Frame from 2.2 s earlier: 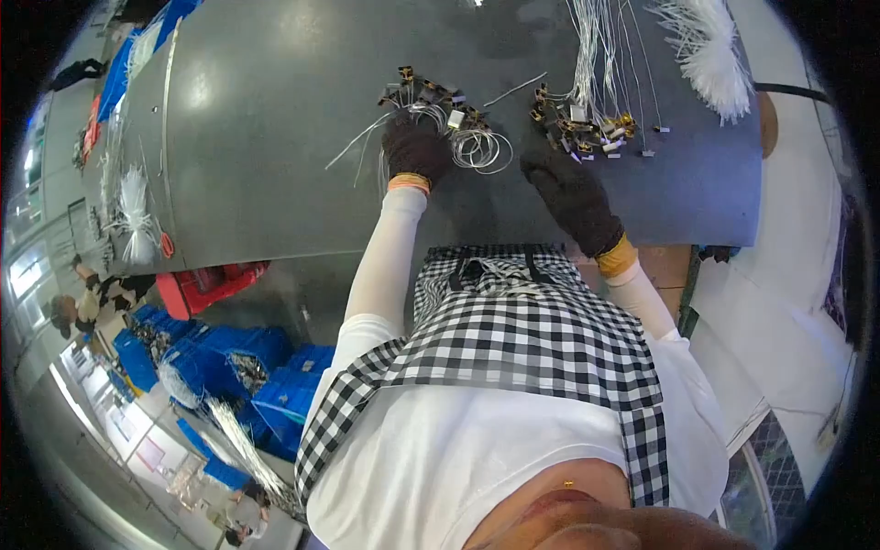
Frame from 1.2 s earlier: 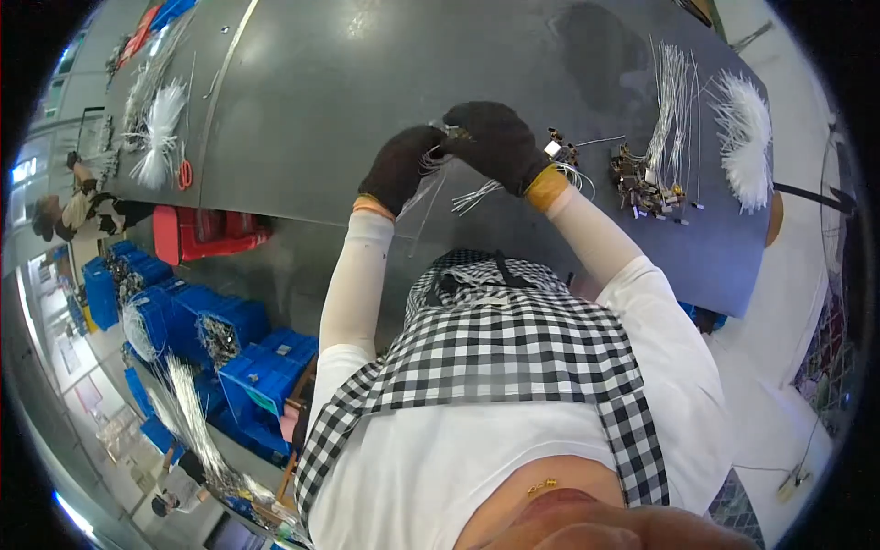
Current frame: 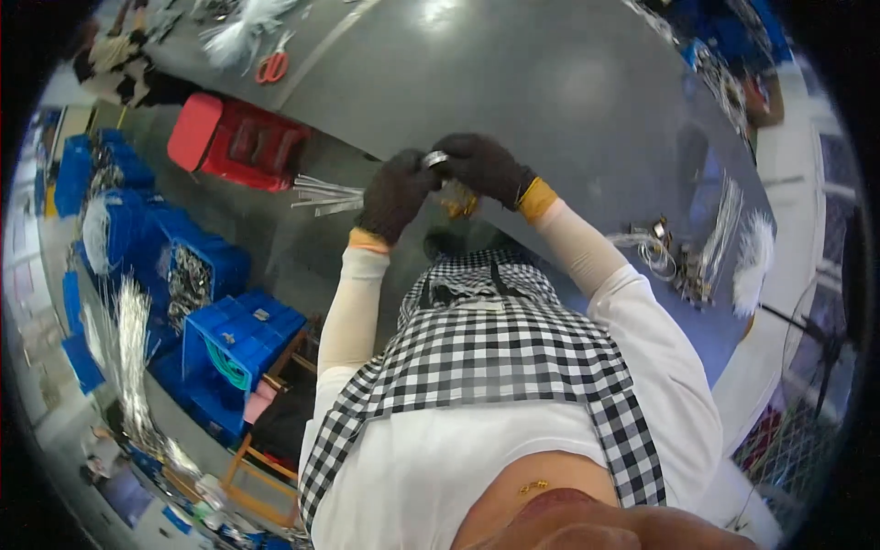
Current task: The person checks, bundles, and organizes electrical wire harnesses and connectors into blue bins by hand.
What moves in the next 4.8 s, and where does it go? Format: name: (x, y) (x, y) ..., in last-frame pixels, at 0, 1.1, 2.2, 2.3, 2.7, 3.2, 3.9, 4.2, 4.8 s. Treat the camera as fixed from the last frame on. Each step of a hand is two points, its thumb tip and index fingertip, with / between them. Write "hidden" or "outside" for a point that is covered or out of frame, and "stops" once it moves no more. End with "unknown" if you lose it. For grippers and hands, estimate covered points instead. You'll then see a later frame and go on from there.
silver wire bundle with gold connectors: (429, 172) (334, 160) (301, 84) (258, 63) outside outside outside outside outside
left hand: (434, 176)/(433, 167) (333, 167)/(335, 153) (261, 138)/(273, 144) (246, 107)/(251, 118) outside outside outside outside (409, 13)/outside
right hand: (438, 169)/(432, 156) (388, 130)/(379, 113) outside outside (407, 88)/(414, 54) (433, 58)/(438, 52) (378, 51)/(393, 38) (367, 47)/(380, 35) outside

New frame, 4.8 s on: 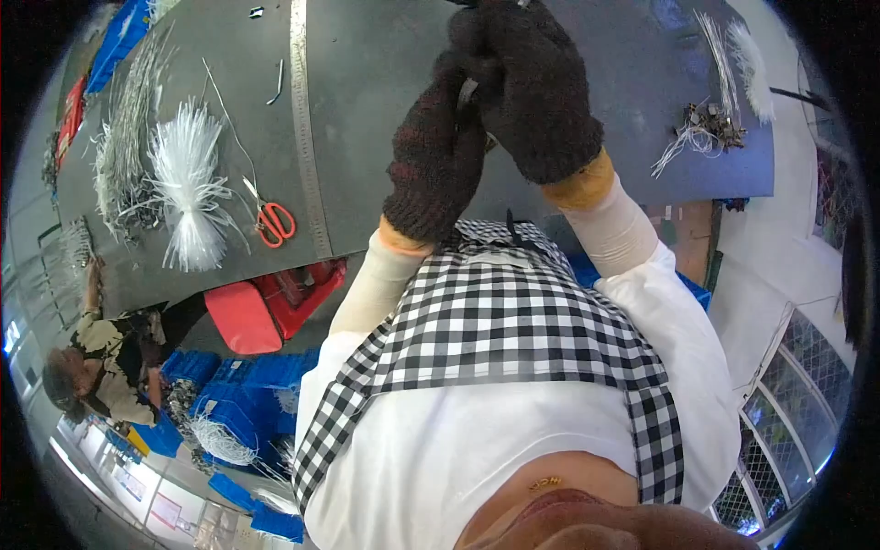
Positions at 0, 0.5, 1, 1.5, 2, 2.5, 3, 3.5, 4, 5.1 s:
silver wire bundle with gold connectors: (470, 91) (485, 113) (475, 112) (443, 114) (380, 98) (394, 89) (391, 84) (357, 88) (341, 85) (341, 85)
silver wire bundle with gold connectors: (690, 137) (690, 137) (690, 137) (690, 137) (690, 137) (690, 137) (690, 137) (690, 137) (685, 141) (603, 208)
left hand: (472, 120)/(465, 90) (414, 130)/(415, 112) (424, 135)/(475, 135) (444, 183)/(447, 165) (381, 150)/(353, 129) (418, 163)/(406, 136) (410, 181)/(414, 167) (378, 145)/(376, 143) (514, 105)/(506, 75) (589, 205)/(589, 165)
right hand: (536, 30)/outside (521, 4)/(470, 3) (446, 60)/(427, 22) (411, 92)/(412, 64) (364, 86)/(362, 94) (418, 5)/outside outside (604, 161)/(605, 150) (680, 128)/(684, 134) (591, 195)/(581, 183)

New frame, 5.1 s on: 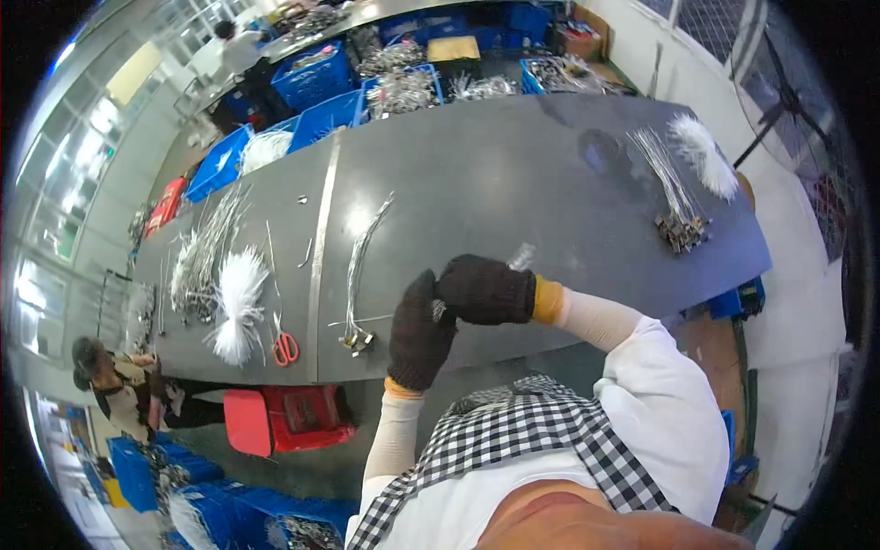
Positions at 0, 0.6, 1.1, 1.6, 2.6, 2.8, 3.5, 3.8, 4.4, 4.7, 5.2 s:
silver wire bundle with gold connectors: (443, 305) (362, 375) (396, 318) (417, 307) (441, 288) (451, 279) (441, 263) (438, 264) (424, 268) (400, 293) (412, 308)
single silver wire with connector: hidden hidden hidden (440, 354) (417, 269) (427, 254) (410, 268) (402, 261) (406, 252) hidden hidden
left hand: (452, 314)/(427, 277) (366, 374)/(347, 353) (410, 342)/(381, 312) (390, 333)/(375, 320) (417, 312)/(413, 306) (426, 302)/(424, 293) (478, 290)/(453, 266) (455, 288)/(443, 266) (445, 289)/(430, 270) (401, 306)/(402, 293) (397, 317)/(404, 303)
right hand: (454, 307)/(439, 297) (377, 339)/(353, 323) (419, 329)/(401, 308) (432, 301)/(413, 287) (450, 275)/(432, 248) (460, 274)/(441, 249) (469, 276)/(452, 260) (451, 286)/(436, 268) (447, 284)/(425, 273) (468, 220)/(450, 201) (486, 254)/(467, 255)

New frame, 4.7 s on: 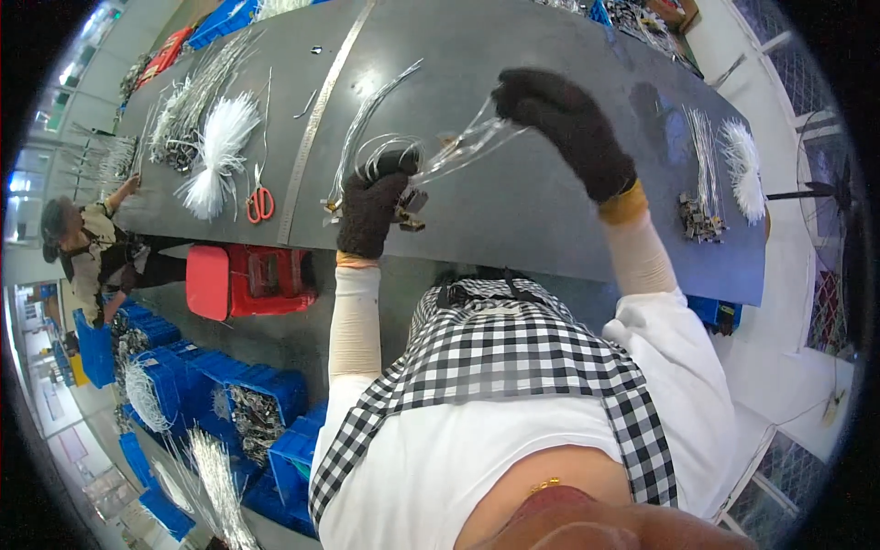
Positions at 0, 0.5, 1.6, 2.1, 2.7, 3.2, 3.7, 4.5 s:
silver wire bundle with gold connectors: (410, 165) (425, 185) (418, 187) (417, 201) (324, 198) (424, 167) (400, 164) (385, 292)
single silver wire with connector: hidden hidden (459, 152) (500, 145) (599, 155) (629, 161) stops
left hand: (403, 180)/(407, 166) (398, 192)/(410, 178) (389, 182)/(401, 165) (410, 199)/(424, 183) (311, 214)/(315, 199) (419, 178)/(422, 162) (448, 211)/(444, 188) (422, 274)/(404, 259)
right hand: (517, 107)/(502, 80) (522, 152)/(497, 146) (520, 147)/(496, 133) (539, 118)/(515, 96) (675, 127)/(671, 115) (550, 151)/(546, 142) (430, 189)/(421, 176) (412, 276)/(405, 279)

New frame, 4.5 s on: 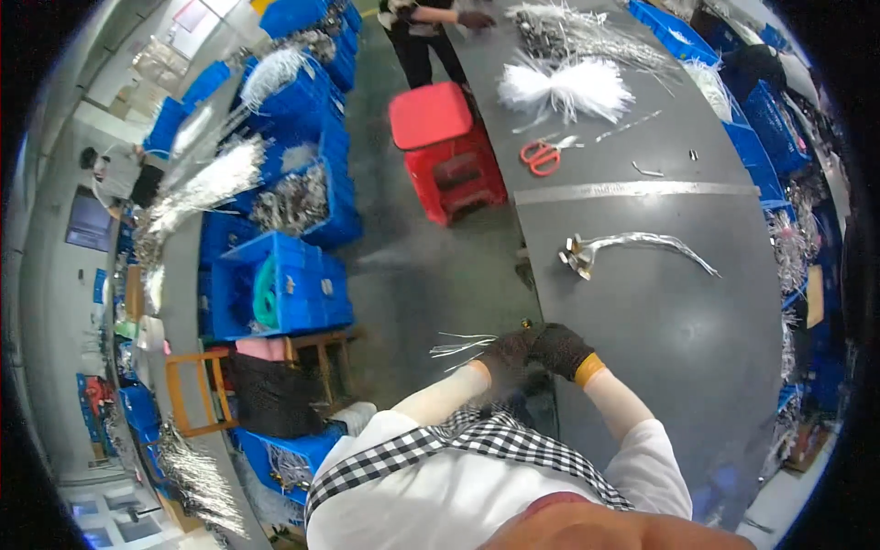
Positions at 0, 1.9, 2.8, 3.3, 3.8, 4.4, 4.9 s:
silver wire bundle with gold connectors: (516, 340) (628, 200) (659, 243) (659, 243) (659, 243) hidden hidden
single silver wire with connector: (665, 487) (665, 487) (637, 375) (608, 401) (667, 538) hidden hidden
left hand: (533, 357)/(541, 334) (565, 194)/(562, 195) (710, 371)/(709, 372) (702, 297)/(699, 291) (668, 383)/(666, 388) (610, 476)/(611, 477) (559, 518)/(562, 514)
right hand: (530, 351)/(523, 344) (608, 489)/(617, 488) (636, 441)/(638, 435) outside/(566, 548) outside (470, 503)/(473, 503) (379, 468)/(372, 468)

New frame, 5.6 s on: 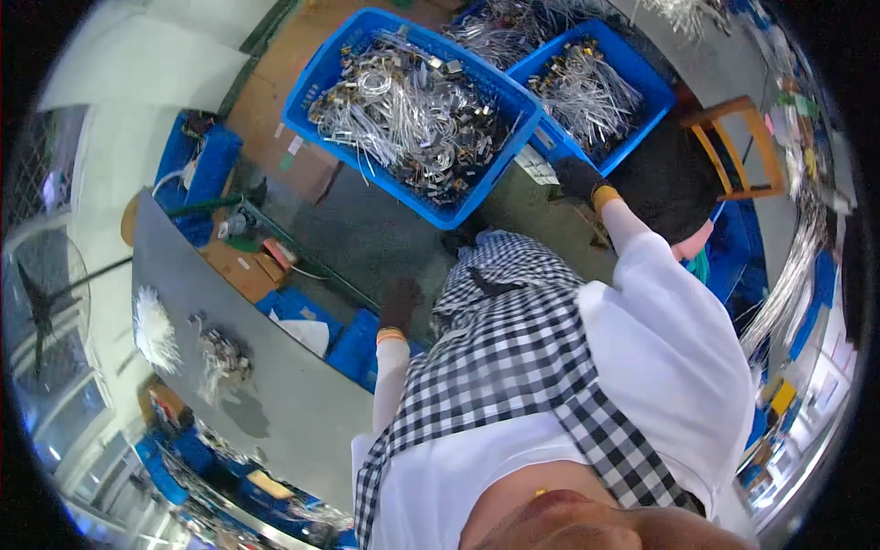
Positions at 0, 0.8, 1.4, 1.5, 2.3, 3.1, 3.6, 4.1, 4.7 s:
coiled silver wire bundle with gold connectors: hidden hidden hidden hidden hidden (548, 50) (420, 352) (416, 463) (428, 454)
coiled silver wire bundle with square connectors: hidden hidden hidden hidden (577, 68) (590, 48) (443, 313) (341, 440) (319, 428)
left hand: (408, 298)/(408, 285) (482, 233)/(479, 232) (503, 220)/(500, 216) (511, 220)/(508, 215) (517, 189)/(511, 192) (568, 72)/(550, 53) (468, 337)/(439, 330) (424, 452)/(418, 454) (425, 458)/(428, 457)
right hand: (554, 192)/(553, 178) (588, 94)/(595, 85) (592, 83)/(595, 77) (592, 85)/(597, 72) (590, 86)/(588, 80) (594, 87)/(582, 76) (458, 283)/(436, 275) (352, 425)/(347, 424) (328, 410)/(321, 407)

